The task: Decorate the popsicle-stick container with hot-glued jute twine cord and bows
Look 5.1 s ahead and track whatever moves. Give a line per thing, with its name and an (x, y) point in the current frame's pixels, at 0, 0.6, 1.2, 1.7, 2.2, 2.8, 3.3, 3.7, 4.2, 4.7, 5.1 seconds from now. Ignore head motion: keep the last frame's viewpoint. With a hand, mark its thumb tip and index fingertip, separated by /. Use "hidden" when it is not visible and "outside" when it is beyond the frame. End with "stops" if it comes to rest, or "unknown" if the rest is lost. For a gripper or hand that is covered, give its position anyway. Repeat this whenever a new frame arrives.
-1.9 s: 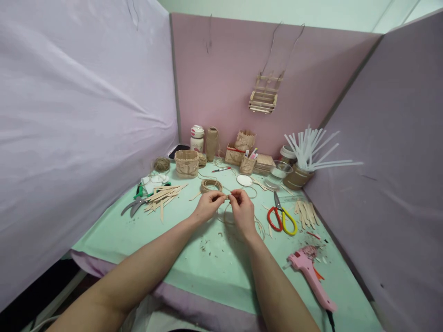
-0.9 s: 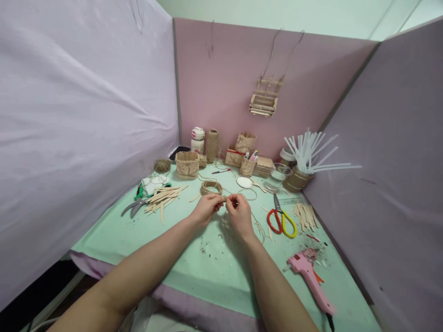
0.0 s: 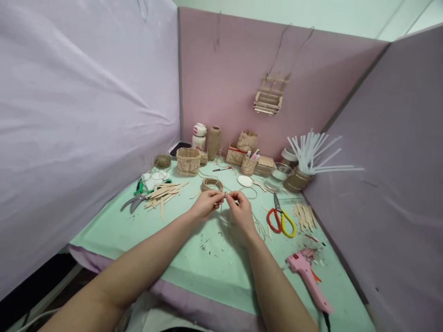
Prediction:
thin jute twine strand: (225, 196) (232, 200) (230, 198) (229, 198) (227, 196) (231, 198) (232, 205) (234, 203) (225, 195) (230, 200) (227, 202)
left hand: (227, 194)/(225, 199) (229, 203)/(227, 207) (229, 198)/(229, 201) (230, 198)/(230, 200) (227, 196)/(227, 196) (231, 198)/(231, 199) (231, 204)/(232, 206) (235, 205)/(235, 206) (227, 196)/(226, 197) (228, 201)/(229, 199) (230, 199)/(228, 203)
right hand: (228, 196)/(227, 198) (236, 194)/(236, 198) (233, 197)/(232, 190) (231, 196)/(231, 198) (229, 197)/(228, 198) (234, 191)/(229, 198) (232, 194)/(233, 199) (235, 191)/(237, 198) (229, 200)/(224, 195) (232, 195)/(231, 198) (231, 198)/(229, 202)

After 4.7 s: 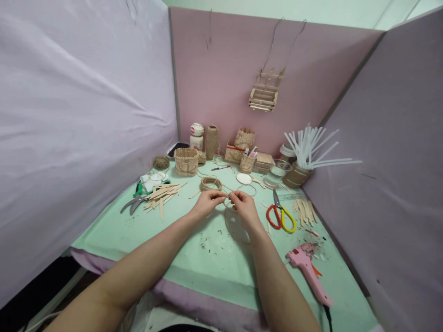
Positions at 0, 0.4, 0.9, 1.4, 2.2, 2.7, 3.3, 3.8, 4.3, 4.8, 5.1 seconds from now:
thin jute twine strand: (228, 197) (225, 199) (226, 199) (226, 199) (222, 197) (218, 203) (231, 193) stops
left hand: (226, 199)/(228, 197) (228, 196)/(226, 201) (229, 201)/(227, 201) (226, 199)/(226, 202) (218, 185)/(215, 183) unknown
right hand: (230, 192)/(229, 196) (229, 195)/(227, 200) (228, 196)/(227, 200) (227, 194)/(226, 199) (227, 195)/(225, 198) (220, 201)/(217, 205) (234, 192)/(232, 194) (236, 189)/(232, 191) (237, 196)/(231, 190) (232, 193)/(227, 192) (233, 194)/(228, 194)

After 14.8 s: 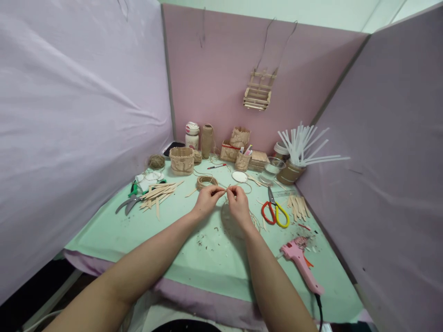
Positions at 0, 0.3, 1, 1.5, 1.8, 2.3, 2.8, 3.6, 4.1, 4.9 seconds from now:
left hand: (224, 191)/(227, 192) (225, 192)/(227, 193) (225, 191)/(225, 193) (141, 165)/(132, 159) (207, 173)/(207, 169) (224, 193)/(223, 195) (224, 193)/(223, 194) (224, 192)/(224, 192) (223, 192)/(224, 196) (226, 190)/(224, 193)

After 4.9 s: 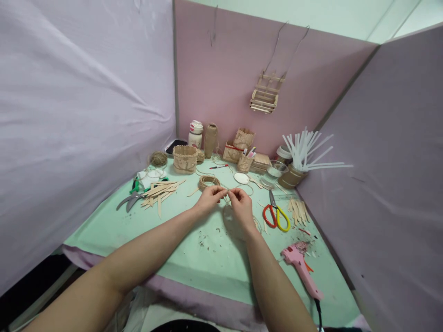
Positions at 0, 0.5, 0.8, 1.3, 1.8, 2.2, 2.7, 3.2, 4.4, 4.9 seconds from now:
thin jute twine strand: (228, 192) (233, 199) (232, 195) (230, 195) (231, 195) (229, 194) (232, 198) (226, 192) stops

